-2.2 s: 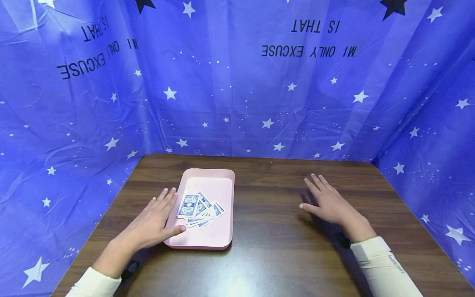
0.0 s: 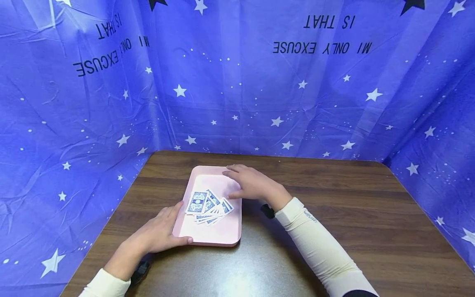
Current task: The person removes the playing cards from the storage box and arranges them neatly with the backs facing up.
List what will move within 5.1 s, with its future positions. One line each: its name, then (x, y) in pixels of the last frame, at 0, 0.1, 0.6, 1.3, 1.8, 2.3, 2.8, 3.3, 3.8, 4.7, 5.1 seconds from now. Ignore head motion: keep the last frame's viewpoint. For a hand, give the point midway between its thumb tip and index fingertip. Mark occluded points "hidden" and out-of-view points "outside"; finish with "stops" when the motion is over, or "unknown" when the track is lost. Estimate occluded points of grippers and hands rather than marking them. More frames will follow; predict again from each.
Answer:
right hand: (224, 185) (222, 187) (210, 186) (202, 188) (196, 193) (194, 197) (195, 201) (196, 203) stops

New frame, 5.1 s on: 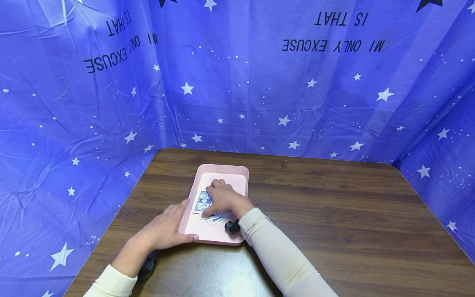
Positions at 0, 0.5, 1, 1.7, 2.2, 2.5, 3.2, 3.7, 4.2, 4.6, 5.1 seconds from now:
blue-backed playing card: (203, 201) (204, 201) (204, 199) (205, 201) (206, 200) (207, 199) (210, 194) (220, 191) (236, 189) (245, 188) (255, 186)
right hand: (203, 204) (203, 203) (203, 200) (205, 203) (204, 201) (204, 200) (208, 195) (220, 193) (235, 191) (244, 189) (255, 189)

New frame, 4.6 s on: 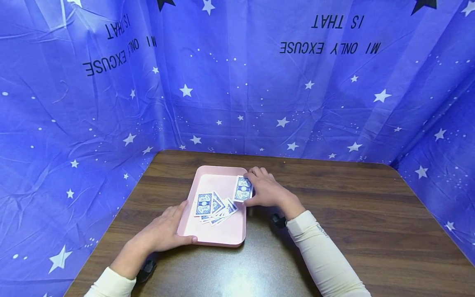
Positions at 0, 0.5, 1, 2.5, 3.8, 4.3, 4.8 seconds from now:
blue-backed playing card: (244, 189) (253, 188) (260, 190) stops
right hand: (243, 191) (253, 190) (260, 191) (259, 193) (242, 183) (230, 182) (215, 189)

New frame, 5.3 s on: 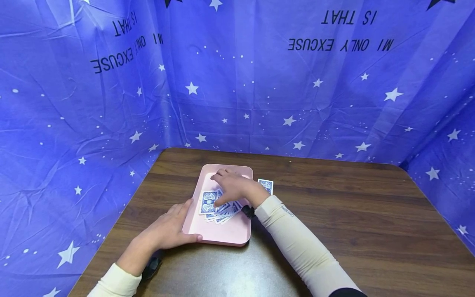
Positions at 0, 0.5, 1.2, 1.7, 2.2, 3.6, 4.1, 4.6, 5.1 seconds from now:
blue-backed playing card: (209, 202) (209, 202) (208, 203) (208, 203) (208, 203) (210, 194) (220, 189) (233, 184) (250, 181)
right hand: (212, 193) (207, 200) (206, 204) (207, 205) (207, 205) (209, 195) (219, 190) (231, 186) (249, 183)

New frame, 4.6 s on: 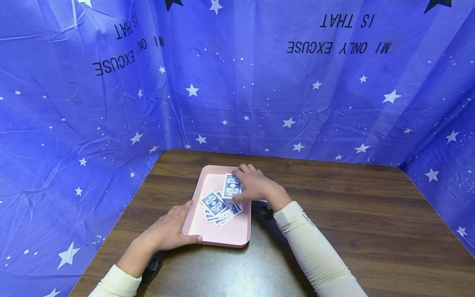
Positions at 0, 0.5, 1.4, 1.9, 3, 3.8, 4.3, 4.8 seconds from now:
blue-backed playing card: (232, 186) (250, 182) (272, 186) (281, 190) (283, 194) stops
right hand: (231, 188) (248, 184) (272, 188) (280, 191) (283, 196) (283, 195) (273, 188) (253, 186)

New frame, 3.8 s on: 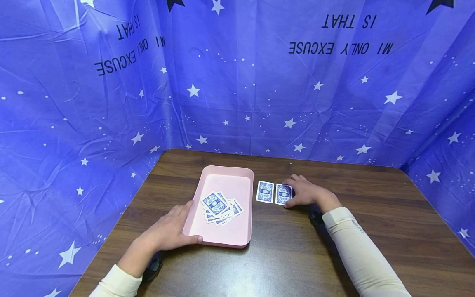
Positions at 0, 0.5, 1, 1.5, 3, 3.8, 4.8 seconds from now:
right hand: (283, 196) (273, 188) (254, 186) (231, 192) (211, 207) (211, 209) (209, 205)

